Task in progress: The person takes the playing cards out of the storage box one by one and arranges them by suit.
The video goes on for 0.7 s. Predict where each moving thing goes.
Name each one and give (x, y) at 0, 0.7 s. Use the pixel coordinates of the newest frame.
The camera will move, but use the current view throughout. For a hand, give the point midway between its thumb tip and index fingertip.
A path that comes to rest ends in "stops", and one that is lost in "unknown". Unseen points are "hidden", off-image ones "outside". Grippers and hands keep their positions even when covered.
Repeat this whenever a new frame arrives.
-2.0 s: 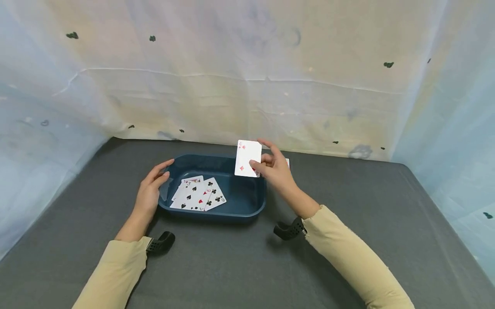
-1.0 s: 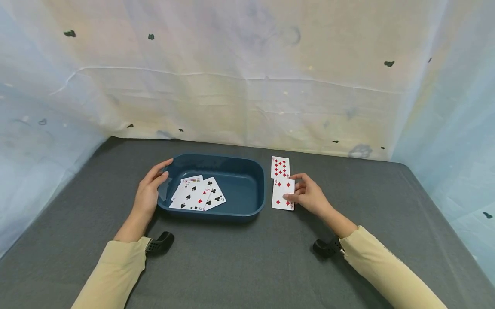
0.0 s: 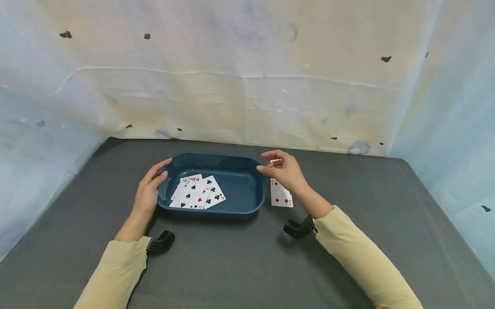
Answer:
right hand: (257, 163) (198, 173)

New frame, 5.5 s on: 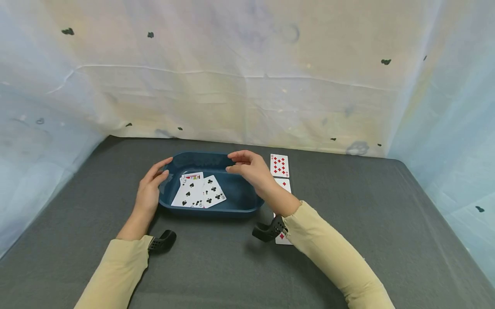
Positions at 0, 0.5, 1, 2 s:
right hand: (224, 164) (205, 172) (205, 183) (214, 186)

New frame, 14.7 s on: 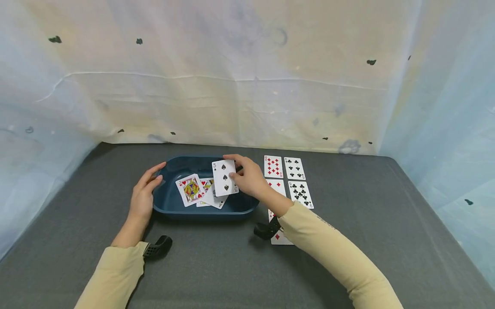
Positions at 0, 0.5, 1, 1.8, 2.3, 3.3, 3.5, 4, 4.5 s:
three of spades card: (225, 178) (254, 165) (288, 162) (318, 167) (314, 169) stops
right hand: (224, 165) (254, 157) (289, 156) (321, 161) (318, 165) (269, 149) (252, 149) (220, 163) (212, 182)

